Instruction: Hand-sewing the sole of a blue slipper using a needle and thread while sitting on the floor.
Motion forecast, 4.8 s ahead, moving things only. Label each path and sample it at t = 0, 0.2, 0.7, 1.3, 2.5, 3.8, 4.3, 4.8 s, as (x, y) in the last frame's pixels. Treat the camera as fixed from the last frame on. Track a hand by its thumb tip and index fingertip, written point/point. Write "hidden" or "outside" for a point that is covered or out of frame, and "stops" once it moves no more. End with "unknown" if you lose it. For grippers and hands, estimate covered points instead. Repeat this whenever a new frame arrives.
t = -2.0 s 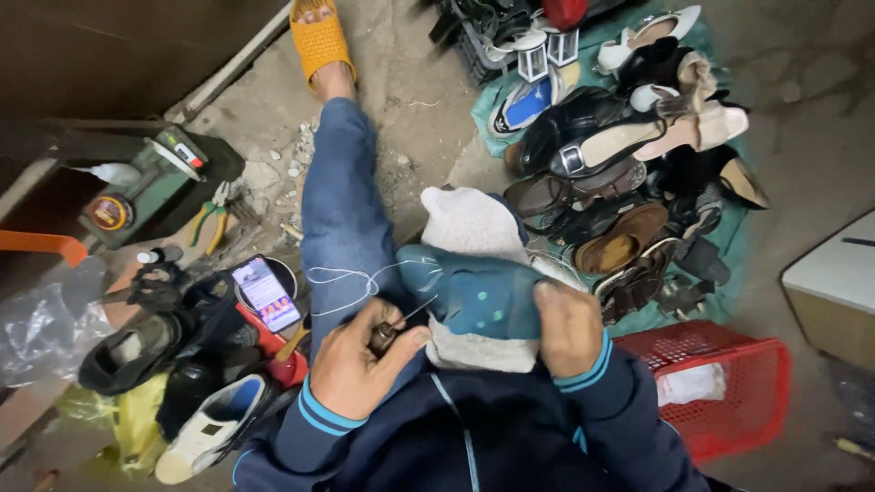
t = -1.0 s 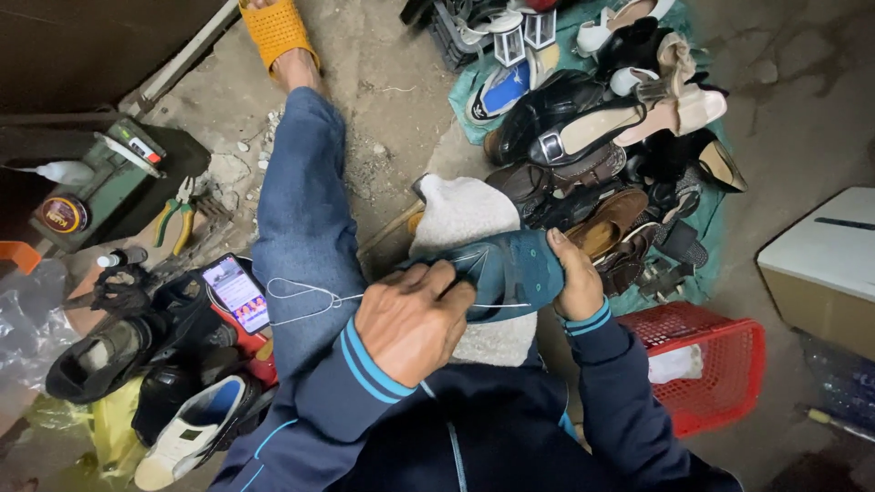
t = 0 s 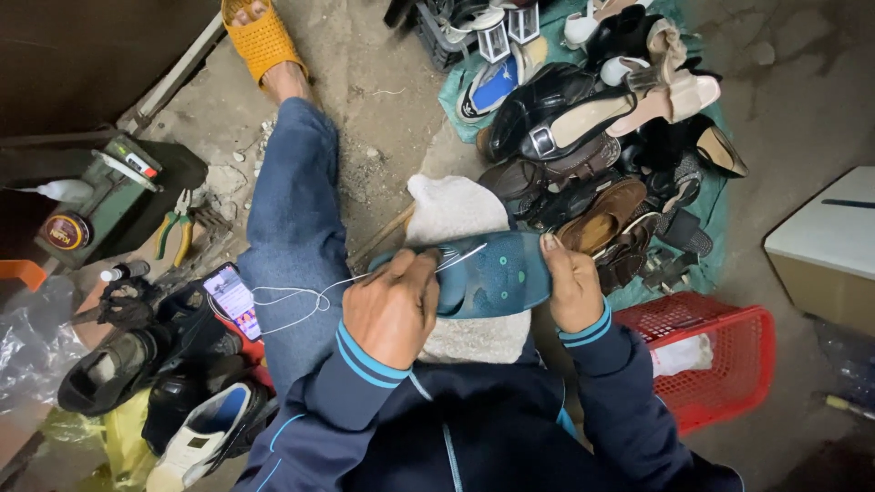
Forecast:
teal-blue rubber slipper: (468, 276) (466, 275) (460, 278) (463, 275) (460, 269) (412, 326) (406, 317) (469, 272)
sewing awl needle: (440, 267) (439, 265) (416, 308) (369, 324) hidden (335, 345) (242, 333) (366, 319)
white sewing thread: (321, 298) (320, 299) (310, 331) (311, 314) (316, 327) (515, 283) (337, 275) (386, 274)
left hand: (427, 266)/(436, 265) (427, 264)/(429, 264) (446, 321)/(451, 325) (402, 336)/(393, 340) (109, 443)/(80, 409) (315, 333)/(323, 358) (266, 326)/(261, 303) (368, 354)/(368, 312)
right hand: (548, 240)/(546, 291) (546, 239)/(548, 291) (546, 241)/(551, 291) (554, 239)/(542, 276) (548, 222)/(535, 251) (595, 252)/(610, 287) (511, 346)/(526, 295) (535, 270)/(532, 260)

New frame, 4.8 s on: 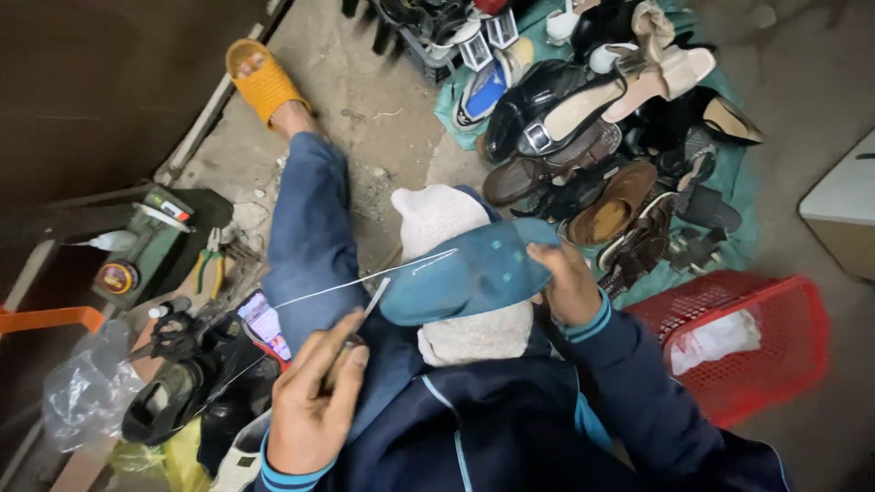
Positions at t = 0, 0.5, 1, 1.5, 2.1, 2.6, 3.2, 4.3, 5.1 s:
teal-blue rubber slipper: (468, 273) (485, 279) (489, 278) (490, 277) (491, 279) (452, 326) (431, 340) (429, 350) (391, 359)
sewing awl needle: (358, 325) (432, 288) (440, 285) (438, 277) (435, 277) (364, 343) (364, 343) (367, 355) (346, 341)
left hand: (361, 358)/(359, 318) (437, 316)/(450, 277) (446, 314)/(460, 275) (447, 301)/(456, 265) (448, 301)/(451, 265) (375, 349)/(387, 328) (377, 347)/(388, 286) (387, 354)/(404, 322) (359, 364)/(364, 306)
right hand: (534, 267)/(529, 257) (553, 245)/(540, 244) (551, 245)/(547, 255) (549, 247)/(543, 253) (550, 251)/(540, 259) (476, 342)/(477, 308) (462, 373)/(464, 323) (460, 390)/(457, 342) (448, 340)/(451, 324)

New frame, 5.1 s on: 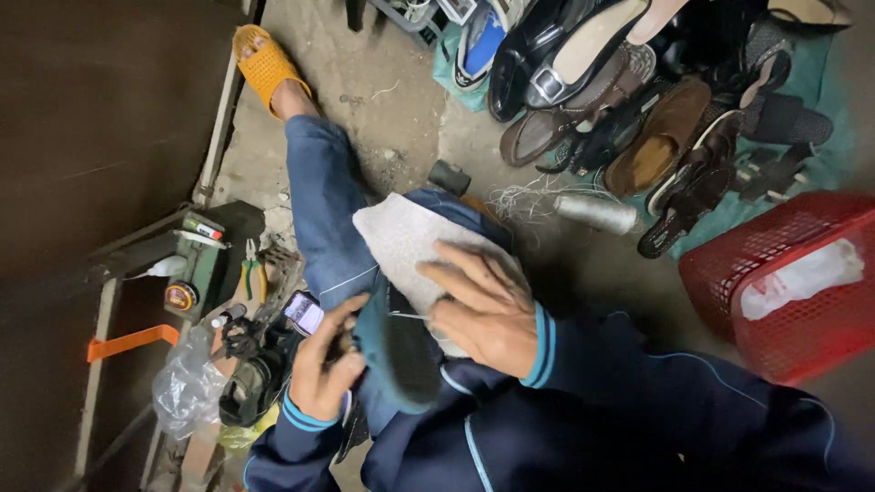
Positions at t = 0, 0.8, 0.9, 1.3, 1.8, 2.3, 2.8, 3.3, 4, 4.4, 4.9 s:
teal-blue rubber slipper: (394, 348) (420, 344) (424, 345) (420, 347) (424, 348) (421, 341) (413, 342) (399, 345) stops
sewing awl needle: (346, 339) (382, 353) (383, 354) (380, 358) (382, 356) (381, 351) (374, 353) (360, 357) (359, 348) (329, 370) (326, 366)
white sewing thread: (349, 280) (349, 280) (349, 280) (341, 277) (345, 276) (330, 276) (327, 276) (332, 275) (343, 269) (404, 332) (403, 342)
left hand: (359, 360)/(361, 300) (421, 369)/(399, 308) (426, 366)/(401, 306) (422, 371)/(395, 312) (422, 370)/(397, 310) (422, 363)/(395, 307) (422, 371)/(375, 302) (402, 356)/(362, 337) (405, 370)/(358, 304) (360, 368)/(325, 363) (352, 362)/(323, 370)
right hand: (436, 326)/(437, 309) (440, 390)/(441, 325) (436, 386)/(446, 338) (463, 381)/(463, 315) (451, 331)/(451, 315) (445, 320)/(433, 308) (442, 344)/(407, 305) (414, 343)/(386, 307) (429, 345)/(409, 325) (427, 334)/(415, 309) (439, 354)/(422, 355)

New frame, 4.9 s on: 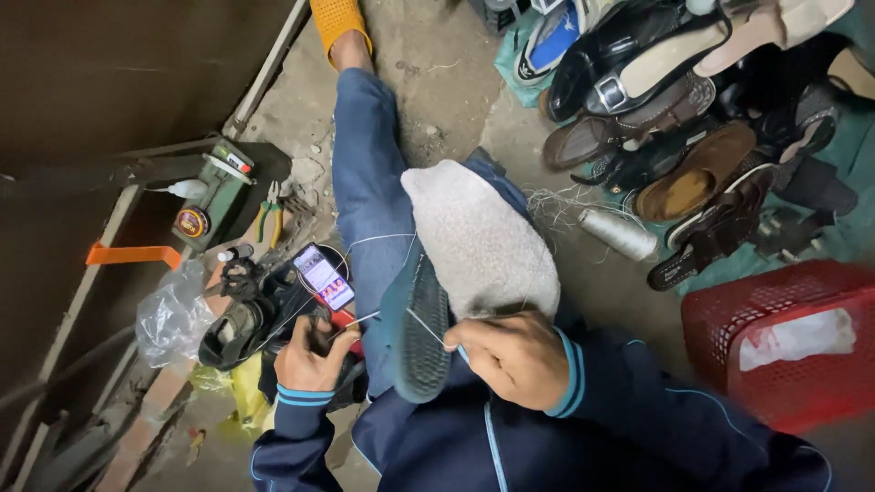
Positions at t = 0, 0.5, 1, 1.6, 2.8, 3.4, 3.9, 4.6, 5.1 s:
teal-blue rubber slipper: (416, 323) (419, 322) (495, 266) (501, 267) (502, 268) (501, 266) (494, 253) (494, 248) (469, 266)
sewing awl needle: (331, 333) (341, 330) (406, 292) (410, 313) (435, 257) (431, 261) hidden hidden (346, 324)
white sewing thread: (424, 325) (383, 306) (356, 252) (353, 260) (344, 265) (333, 266) (332, 313) (360, 277) (397, 281)
left hand: (357, 334)/(327, 337) (367, 322)/(348, 330) (405, 299)/(409, 291) (437, 295)/(432, 307) (439, 250)/(433, 265) (437, 262)/(436, 265) (166, 400)/(192, 398) (222, 329)/(199, 308) (355, 320)/(368, 312)
right hand: (468, 344)/(452, 342) (428, 419)/(434, 313) (579, 247)/(572, 225) (584, 243)/(574, 221) (578, 223)/(580, 276) (579, 230)/(575, 278) (583, 221)/(587, 268) (583, 225)/(583, 254) (522, 262)/(525, 270)

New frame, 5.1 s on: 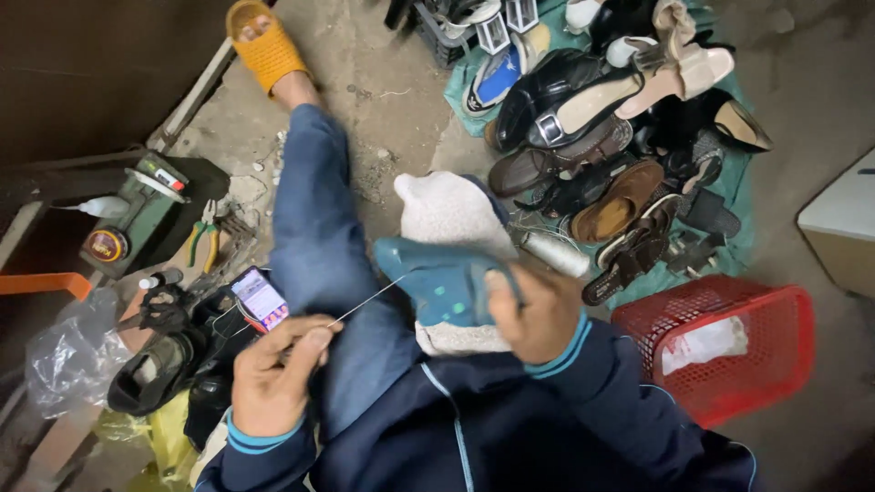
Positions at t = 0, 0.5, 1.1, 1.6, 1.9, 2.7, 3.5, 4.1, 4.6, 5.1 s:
teal-blue rubber slipper: (446, 283) (445, 306) (383, 303) (395, 283) (395, 283) (467, 271) (498, 273) (489, 272) (483, 279) (422, 318)
sewing awl needle: (314, 342) (295, 336) (272, 330) hidden hidden (381, 308) (463, 245) hidden hidden (345, 332)
white sewing thread: (369, 298) (571, 268) (314, 278) (287, 287) stops
left hand: (324, 338)/(338, 330) (323, 314)/(327, 321) (284, 331)/(274, 294) (302, 377)/(310, 338) (338, 347)/(338, 301) (384, 324)/(395, 295) (446, 255)/(447, 263) (450, 245)/(441, 265) (443, 262)/(431, 268) (355, 347)/(372, 324)
right hand: (496, 280)/(498, 288) (783, 205)/(763, 229) (430, 356)/(391, 279) (394, 341)/(429, 242) (389, 335)/(432, 250) (545, 282)/(522, 218) (551, 222)/(519, 208) (523, 232)/(521, 231) (527, 242)/(523, 263) (458, 334)/(466, 305)

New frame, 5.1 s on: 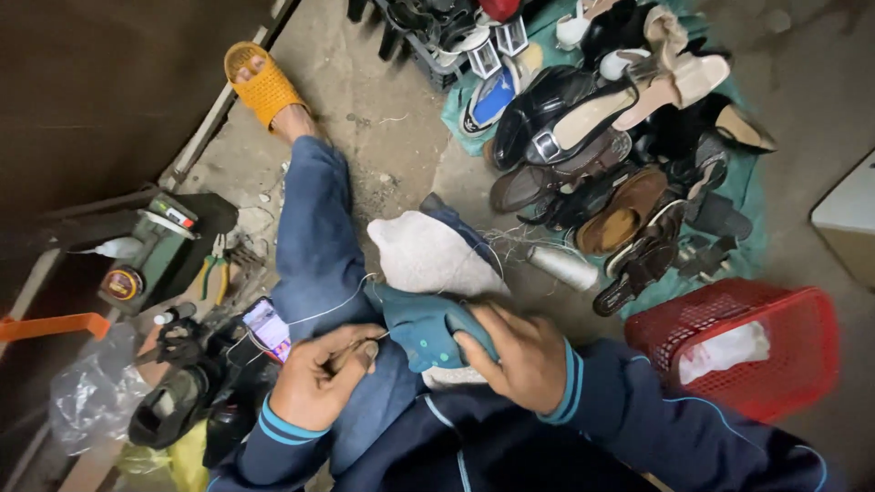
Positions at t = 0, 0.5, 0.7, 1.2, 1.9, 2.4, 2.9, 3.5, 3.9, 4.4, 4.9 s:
teal-blue rubber slipper: (427, 328) (428, 339) (426, 340) (430, 337) (380, 360) (403, 347) (415, 338) (393, 332) (391, 343) (386, 334) (381, 336)
sewing awl needle: (355, 347) (356, 347) (360, 339) (362, 332) (320, 352) (350, 339) (360, 340) (339, 336) (338, 343) (334, 333) (328, 331)
white sewing thread: (332, 307) (332, 307) (332, 307) (332, 307) (421, 311) (447, 299) (360, 260) (415, 306) (406, 329) (392, 325) (392, 320)
left hand: (366, 361)/(381, 337) (373, 347)/(386, 296) (377, 339)/(395, 289) (390, 326)/(405, 295) (333, 362)/(346, 324) (377, 366)/(377, 305) (398, 356)/(379, 294) (374, 345)/(346, 311) (369, 359)/(344, 312) (358, 337)/(342, 322) (349, 327)/(336, 330)
right hand: (463, 341)/(468, 311) (460, 353)/(470, 322) (461, 357)/(467, 321) (461, 367)/(461, 320) (430, 330)/(431, 296) (468, 335)/(456, 333) (449, 334)/(430, 293) (422, 351)/(401, 324) (415, 366)/(396, 341) (414, 340)/(401, 310) (425, 326)/(413, 324)

